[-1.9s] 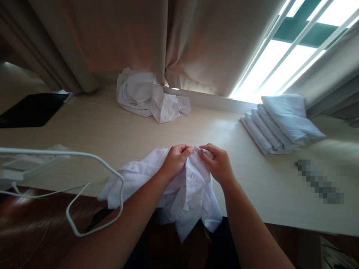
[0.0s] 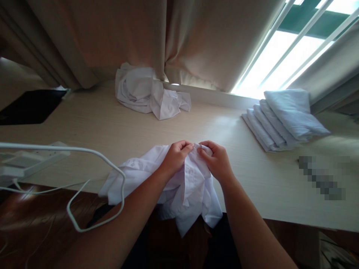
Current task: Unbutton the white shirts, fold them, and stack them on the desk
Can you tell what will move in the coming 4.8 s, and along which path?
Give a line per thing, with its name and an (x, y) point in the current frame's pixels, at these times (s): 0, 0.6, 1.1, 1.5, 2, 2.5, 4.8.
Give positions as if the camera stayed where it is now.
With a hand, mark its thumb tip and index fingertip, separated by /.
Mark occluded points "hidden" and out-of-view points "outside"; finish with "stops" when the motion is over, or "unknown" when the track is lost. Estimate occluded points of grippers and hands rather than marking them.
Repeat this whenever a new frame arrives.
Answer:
white button-up shirt: (182, 184) (182, 184) (183, 184) (183, 183) (185, 184) (184, 184) (198, 180)
left hand: (195, 145)/(196, 150) (197, 151)/(197, 152) (198, 150)/(198, 152) (199, 150)/(199, 152) (203, 153)/(202, 155) (198, 148)/(198, 152) (205, 152)/(199, 142)
right hand: (200, 150)/(198, 148) (201, 149)/(199, 149) (201, 148)/(199, 149) (203, 148)/(200, 149) (207, 150)/(205, 150) (205, 158)/(204, 163) (240, 139)/(224, 140)

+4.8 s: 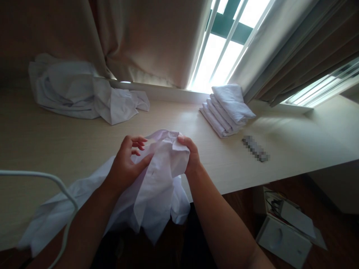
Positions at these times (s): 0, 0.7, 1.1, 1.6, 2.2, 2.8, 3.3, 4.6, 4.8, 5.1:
white button-up shirt: (147, 187) (150, 187) (149, 188) (145, 191) (137, 193) (137, 195) (133, 196) stops
left hand: (154, 154)/(147, 145) (156, 153)/(156, 156) (157, 154)/(159, 154) (147, 150)/(149, 151) (138, 149)/(136, 147) (138, 147)/(139, 154) (135, 148)/(140, 151) (141, 147)/(143, 148) (140, 147)/(141, 150) (139, 147)/(138, 151)
right hand: (183, 134)/(172, 138) (188, 130)/(179, 134) (185, 131)/(177, 135) (173, 133)/(175, 137) (138, 157)/(147, 166) (138, 156)/(143, 164) (144, 152)/(149, 156) (148, 149)/(148, 152) (148, 149)/(147, 152) (146, 150)/(144, 151)

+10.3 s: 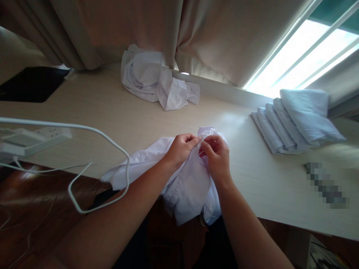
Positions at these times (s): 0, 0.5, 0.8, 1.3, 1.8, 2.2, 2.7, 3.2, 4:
left hand: (204, 138)/(199, 145) (205, 138)/(201, 145) (204, 138)/(203, 145) (205, 143)/(207, 144) (209, 145)/(210, 144) stops
right hand: (204, 142)/(207, 142) (204, 142)/(207, 143) (206, 142)/(208, 143) (210, 141)/(211, 142) (211, 140)/(214, 140) (211, 140)/(214, 140) (211, 140)/(214, 136) stops

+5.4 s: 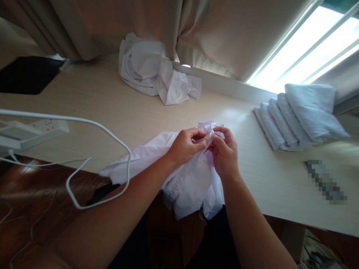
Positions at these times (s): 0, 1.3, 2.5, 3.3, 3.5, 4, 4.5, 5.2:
right hand: (214, 135)/(216, 132) (213, 135)/(215, 132) (212, 136)/(215, 132) (213, 136)/(214, 133) (212, 136)/(214, 133) (212, 136)/(214, 133) (212, 137)/(215, 134) (210, 135)/(210, 141)

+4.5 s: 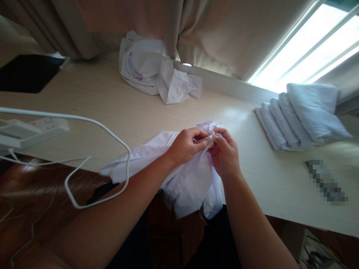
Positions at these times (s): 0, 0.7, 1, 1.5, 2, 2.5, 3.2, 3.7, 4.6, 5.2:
left hand: (212, 141)/(213, 142) (208, 136)/(208, 136) (207, 136)/(207, 135) (207, 135)/(207, 136) (203, 132)/(203, 134) (202, 131)/(202, 137) (203, 132)/(203, 135) (201, 133)/(202, 137) (202, 146)/(198, 150) (192, 145)/(183, 149)
right hand: (214, 136)/(216, 134) (211, 135)/(211, 141) (208, 136)/(209, 141) (209, 136)/(212, 138) (207, 136)/(206, 140) (204, 139)/(205, 143) (205, 138)/(205, 143) (206, 139)/(206, 144) (223, 134)/(222, 141) (207, 145)/(215, 162)

